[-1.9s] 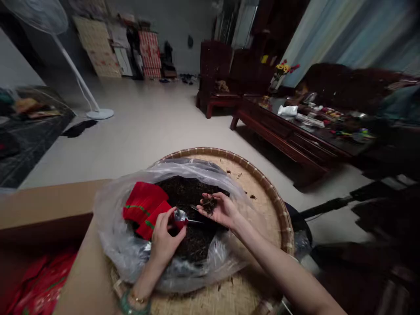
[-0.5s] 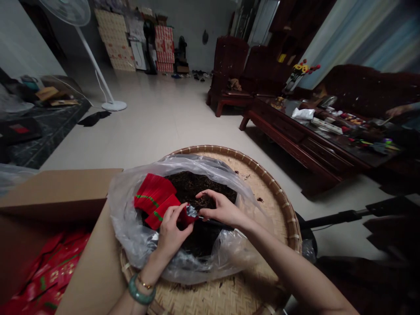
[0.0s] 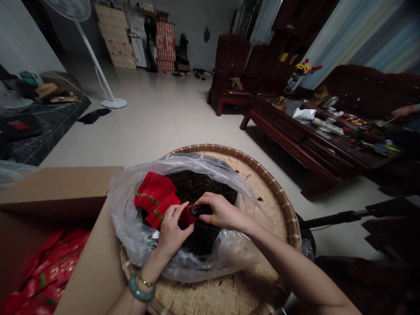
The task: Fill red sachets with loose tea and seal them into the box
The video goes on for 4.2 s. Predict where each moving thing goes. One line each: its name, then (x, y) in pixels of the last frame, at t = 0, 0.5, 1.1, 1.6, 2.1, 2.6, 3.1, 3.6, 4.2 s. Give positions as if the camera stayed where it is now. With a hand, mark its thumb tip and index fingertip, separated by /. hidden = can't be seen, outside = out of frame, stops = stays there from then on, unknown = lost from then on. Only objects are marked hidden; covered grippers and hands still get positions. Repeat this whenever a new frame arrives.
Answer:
red tea sachet: (187, 216) (187, 216) (186, 216) (186, 217) (185, 216) (188, 216) (187, 221) (193, 218) (196, 224)
left hand: (189, 220)/(189, 203) (190, 220)/(190, 202) (190, 220)/(190, 203) (189, 219)/(188, 202) (191, 219)/(187, 202) (193, 223)/(191, 204) (196, 224)/(191, 216) (199, 232)/(196, 220) (199, 238)/(198, 227)
right hand: (202, 218)/(193, 209) (201, 217)/(192, 204) (200, 212)/(190, 206) (201, 214)/(190, 210) (196, 221)/(189, 215) (201, 219)/(195, 226) (214, 198)/(203, 194) (206, 207)/(204, 210) (194, 203)/(204, 211)

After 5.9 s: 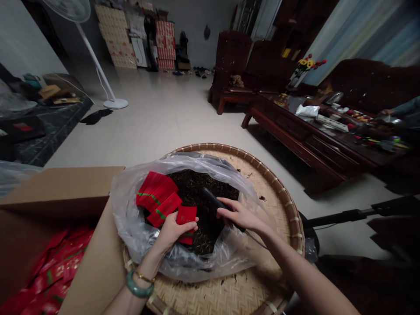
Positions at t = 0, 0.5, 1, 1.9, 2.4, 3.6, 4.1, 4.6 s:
red tea sachet: (186, 223) (189, 231) (190, 230) (192, 227) (192, 234) hidden hidden hidden
red tea sachet: (165, 209) (165, 209) (165, 209) (165, 209) (165, 209) (175, 205) (191, 216) (190, 218)
black handheld heat sealer: (222, 208) (206, 216) (208, 214) (216, 207) (230, 214) stops
left hand: (197, 223)/(193, 216) (200, 229)/(196, 224) (201, 230)/(197, 224) (201, 230)/(197, 225) (201, 236)/(196, 231) (174, 209)/(175, 203) (188, 212)/(184, 210) (187, 213)/(184, 211)
right hand: (216, 211)/(212, 201) (204, 222)/(200, 221) (205, 221)/(202, 211) (214, 211)/(212, 204) (191, 212)/(195, 217) (180, 204)/(177, 193) (195, 201)/(189, 194) (192, 205)/(191, 198)

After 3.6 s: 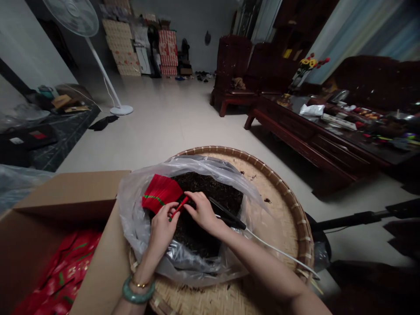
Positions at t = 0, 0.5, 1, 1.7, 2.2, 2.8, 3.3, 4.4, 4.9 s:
red tea sachet: (179, 207) (195, 218) (195, 220) (186, 211) (186, 212) (188, 217) (185, 217) (185, 211) (185, 211)
left hand: (178, 212)/(179, 205) (192, 214)/(188, 212) (192, 215)/(188, 213) (183, 207)/(174, 195) (181, 206)/(179, 197) (180, 204)/(169, 196) (181, 207)/(174, 196) (188, 215)/(183, 202) (186, 215)/(182, 202)
right hand: (184, 207)/(181, 195) (199, 203)/(193, 196) (197, 208)/(195, 200) (198, 207)/(195, 209) (195, 209)/(195, 212) (190, 217)/(187, 217) (190, 217)/(185, 224) (206, 196)/(203, 176) (208, 187)/(205, 175)

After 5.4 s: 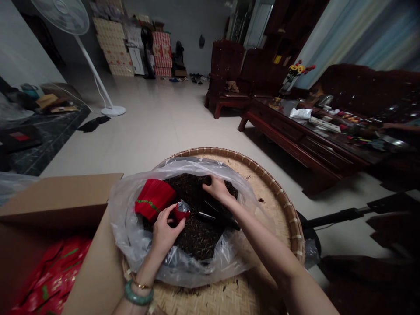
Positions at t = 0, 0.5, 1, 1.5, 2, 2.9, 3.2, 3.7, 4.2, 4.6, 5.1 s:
handful of loose tea: (206, 182) (201, 200) (200, 199) (205, 201) (201, 202) (192, 207) (189, 207) (186, 207) (188, 210) hidden hidden
right hand: (203, 185)/(202, 175) (203, 192)/(198, 190) (204, 192)/(200, 191) (207, 193)/(202, 193) (205, 190)/(196, 194) (188, 211)/(184, 204) (186, 209)/(184, 203) (188, 209)/(185, 203) (193, 218)/(182, 210) (189, 215)/(181, 204) (187, 219)/(181, 212)

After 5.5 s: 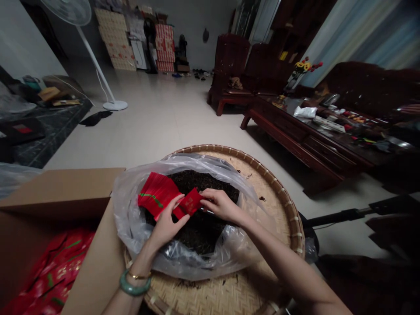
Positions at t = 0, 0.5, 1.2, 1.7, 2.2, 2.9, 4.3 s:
red tea sachet: (188, 205) (194, 211) (186, 221) (191, 224) stops
left hand: (188, 215)/(184, 196) (192, 223)/(193, 213) (193, 227)/(197, 219) (199, 233)/(199, 220) (197, 228)/(198, 220) (198, 232)/(195, 227) (198, 223)/(196, 215)
right hand: (201, 201)/(197, 205) (205, 209)/(207, 213) (201, 232)/(191, 221) (207, 225)/(205, 229) (193, 223)/(193, 220) (194, 227)/(197, 223) (211, 215)/(213, 197)

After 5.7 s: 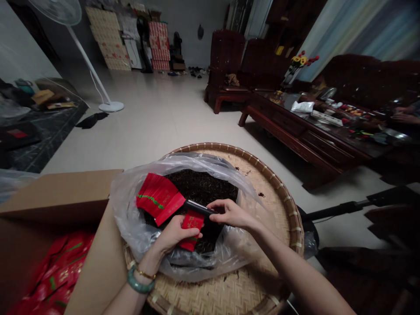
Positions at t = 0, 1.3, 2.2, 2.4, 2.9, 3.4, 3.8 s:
red tea sachet: (192, 230) (191, 234) (191, 234) (192, 230) (128, 211) hidden hidden
red tea sachet: (170, 208) (170, 208) (170, 208) (170, 208) (174, 205) (185, 212) (185, 215)
black handheld heat sealer: (207, 211) (208, 216) (229, 208) stops
left hand: (201, 230)/(201, 224) (191, 210)/(194, 205) (201, 227)/(199, 221) (200, 226)/(199, 220) (176, 210)/(176, 201) (184, 208)/(182, 202) (185, 208)/(181, 202)
right hand: (209, 218)/(205, 212) (202, 220)/(200, 215) (192, 211)/(195, 214) (194, 209)/(198, 214) (184, 192)/(179, 179) (193, 203)/(190, 184) (194, 204)/(187, 195)

